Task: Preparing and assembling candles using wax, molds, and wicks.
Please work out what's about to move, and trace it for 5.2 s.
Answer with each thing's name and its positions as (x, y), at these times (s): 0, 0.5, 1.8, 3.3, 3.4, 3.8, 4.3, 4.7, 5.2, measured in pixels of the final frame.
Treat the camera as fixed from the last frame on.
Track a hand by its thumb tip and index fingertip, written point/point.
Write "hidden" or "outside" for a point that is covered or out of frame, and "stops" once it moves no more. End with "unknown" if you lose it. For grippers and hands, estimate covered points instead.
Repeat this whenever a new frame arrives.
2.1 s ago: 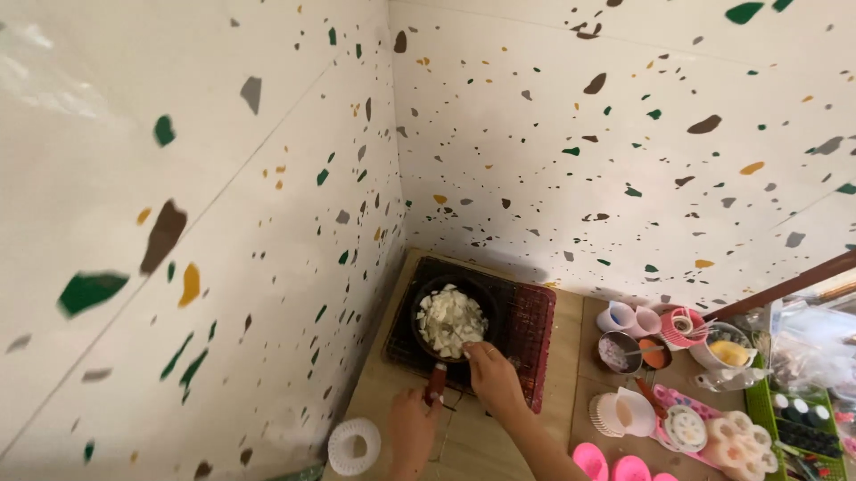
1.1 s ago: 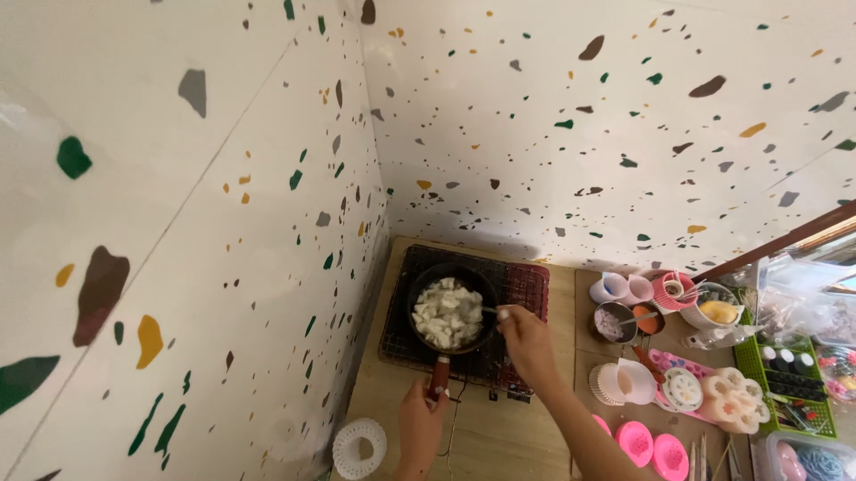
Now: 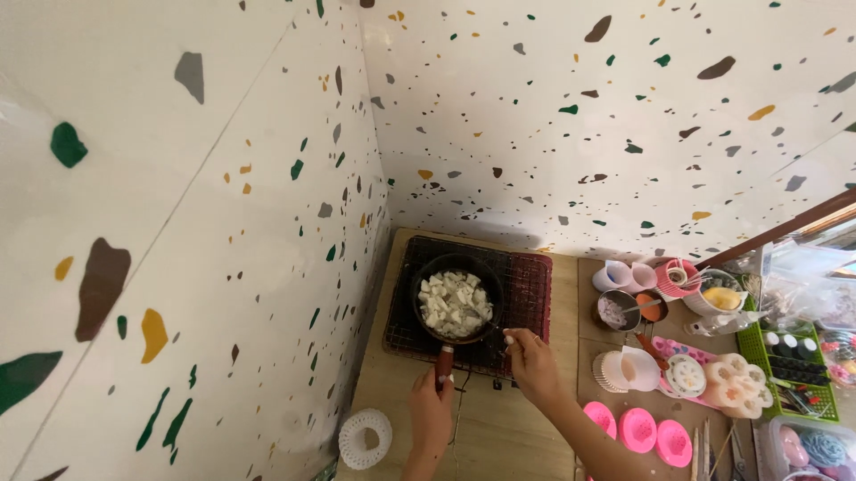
metal spoon: (494, 327) (487, 310) (469, 326) (482, 319) (483, 330) (493, 300) (481, 322) (495, 299) (483, 316)
right hand: (508, 339)/(503, 332) (511, 310)/(500, 311) (486, 344)/(481, 335) (506, 322)/(496, 319) (506, 326)/(494, 326) (512, 310)/(503, 307) (510, 322)/(500, 319) (518, 308)/(506, 305) (513, 321)/(503, 318)

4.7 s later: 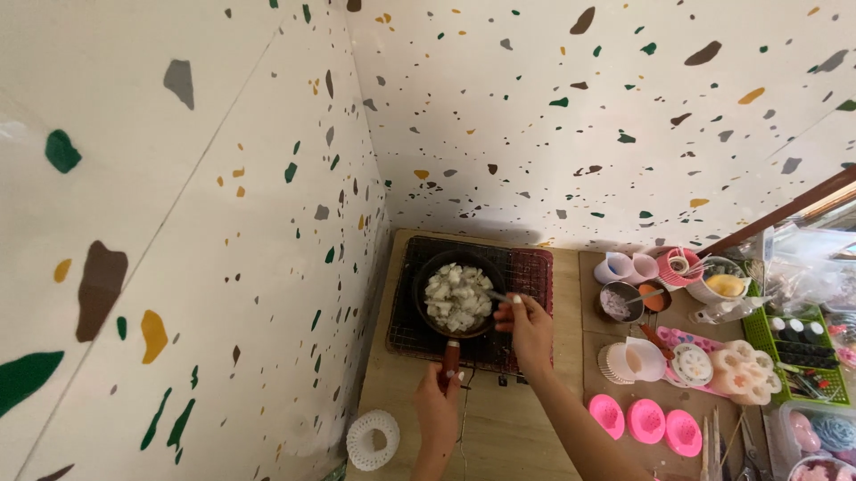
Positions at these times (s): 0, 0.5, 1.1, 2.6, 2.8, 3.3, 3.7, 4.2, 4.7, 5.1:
metal spoon: (494, 295) (482, 313) (493, 290) (472, 317) (494, 299) (488, 322) (485, 307) (489, 312) (489, 323) (498, 295)
right hand: (517, 303)/(505, 301) (512, 316)/(502, 314) (510, 298)/(507, 293) (487, 323)/(481, 318) (504, 317)/(497, 306) (513, 324)/(501, 322) (498, 320)/(493, 312) (507, 310)/(498, 308) (506, 325)/(499, 322) (511, 307)/(507, 299)

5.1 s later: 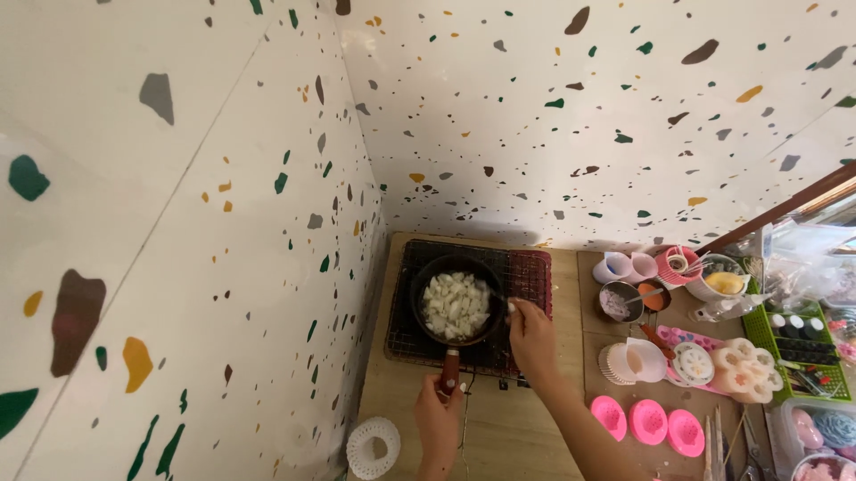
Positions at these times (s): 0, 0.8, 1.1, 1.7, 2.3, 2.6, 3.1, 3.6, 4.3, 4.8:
metal spoon: (498, 297) (491, 290) (487, 319) (484, 315) (485, 310) (487, 313) (470, 322) (455, 324) (679, 374) (729, 414)
left hand: (459, 385)/(447, 381) (457, 381)/(447, 379) (442, 367)/(456, 379) (432, 368)/(447, 379) (431, 368)/(444, 380) (431, 371)/(446, 381) (433, 375)/(444, 380) (439, 376)/(445, 380) (438, 433)/(448, 444) (509, 474)/(503, 465)
right hand: (511, 309)/(507, 300) (513, 310)/(507, 302) (515, 317)/(506, 316) (504, 310)/(499, 312) (503, 306)/(500, 307) (502, 314)/(502, 308) (480, 334)/(476, 326) (487, 339)/(483, 331) (669, 388)/(653, 386) (617, 473)/(631, 452)

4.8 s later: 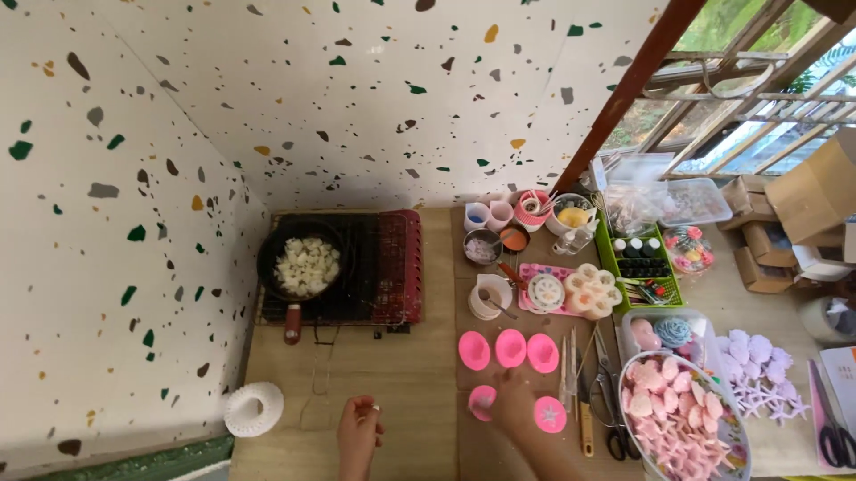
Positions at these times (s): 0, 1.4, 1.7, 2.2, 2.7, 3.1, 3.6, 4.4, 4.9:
round pink starfish mold: (483, 402) (501, 368) (506, 376) (517, 357) (511, 383) (508, 365) (511, 383) (514, 367) (519, 373)
lavender wax starfish: (484, 401) (506, 373) (509, 381) (521, 358) (513, 387) (509, 360) (519, 383) (518, 371) (521, 378)
left hand: (376, 409)/(374, 403) (501, 359)/(510, 352) (505, 355)/(503, 358) (512, 359)/(512, 349) (514, 390)/(514, 369) (515, 375)/(516, 357) (518, 391)/(517, 375) (507, 369)/(514, 356) (486, 345)/(506, 356)
right hand: (489, 392)/(501, 372) (524, 390)/(513, 377) (530, 377)/(524, 359) (537, 368)/(525, 360) (537, 368)/(525, 366) (533, 377)/(526, 366) (546, 373)/(526, 369) (547, 362)/(529, 350) (559, 377)/(532, 357)

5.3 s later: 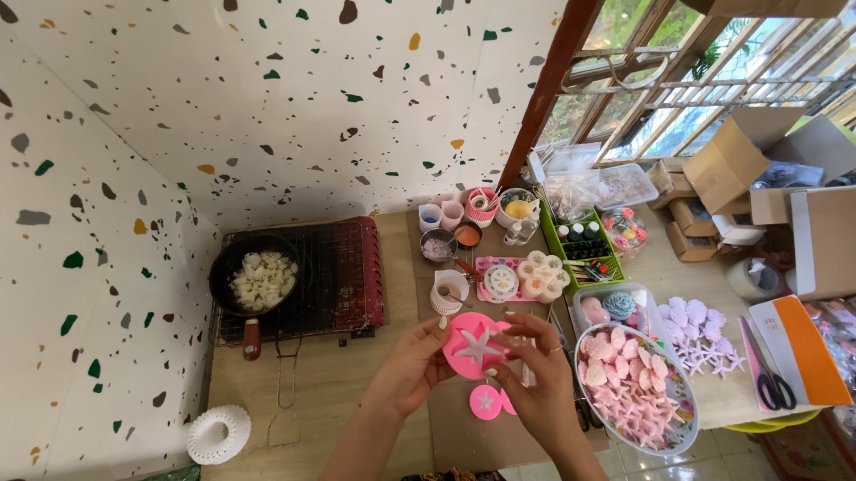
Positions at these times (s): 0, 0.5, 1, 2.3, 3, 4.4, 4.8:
lavender wax starfish: (476, 347) (480, 348) (514, 335) (707, 365) (729, 370) stops
round pink starfish mold: (486, 401) (486, 401) (486, 401) (486, 401) (496, 379) (519, 360) (520, 362)
lavender wax starfish: (486, 401) (486, 401) (486, 401) (486, 401) (496, 379) (523, 366) (523, 363)
left hand: (447, 323)/(464, 324) (457, 321)/(465, 330) (452, 334)/(457, 343) unknown
right hand: (490, 368)/(500, 329) (495, 364)/(496, 347) (514, 352)/(519, 339) (696, 364)/(689, 372) (574, 360)/(568, 354) (542, 354)/(535, 355) (544, 353)/(526, 356)

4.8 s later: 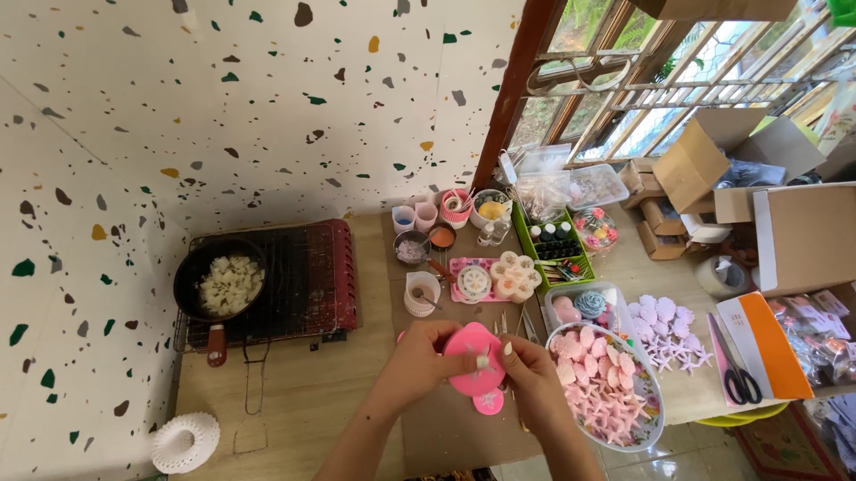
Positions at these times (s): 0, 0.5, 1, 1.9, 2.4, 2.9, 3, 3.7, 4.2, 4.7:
round pink starfish mold: (475, 359) (477, 363) (475, 355) (478, 364) (474, 342) (482, 349) (482, 350) (478, 347) (484, 344) (447, 347)
lavender wax starfish: (477, 361) (480, 360) (476, 355) (482, 363) (475, 343) (483, 352) (480, 354) (478, 351) (481, 349) (563, 330)
left hand: (482, 364)/(478, 349) (479, 375)/(476, 364) (477, 358)/(473, 348) (480, 374)/(479, 352) (444, 317)/(455, 330) (449, 320)/(469, 335) (450, 320)/(469, 335) (452, 321)/(466, 334) (457, 323)/(466, 332) (432, 339)/(433, 342)
right hand: (501, 350)/(485, 353) (506, 350)/(495, 354) (496, 352)/(492, 350) (502, 338)/(491, 344) (500, 354)/(489, 340) (508, 365)/(491, 344) (507, 368)/(490, 346) (494, 370)/(509, 340) (499, 366)/(502, 350) (584, 347)/(572, 343)

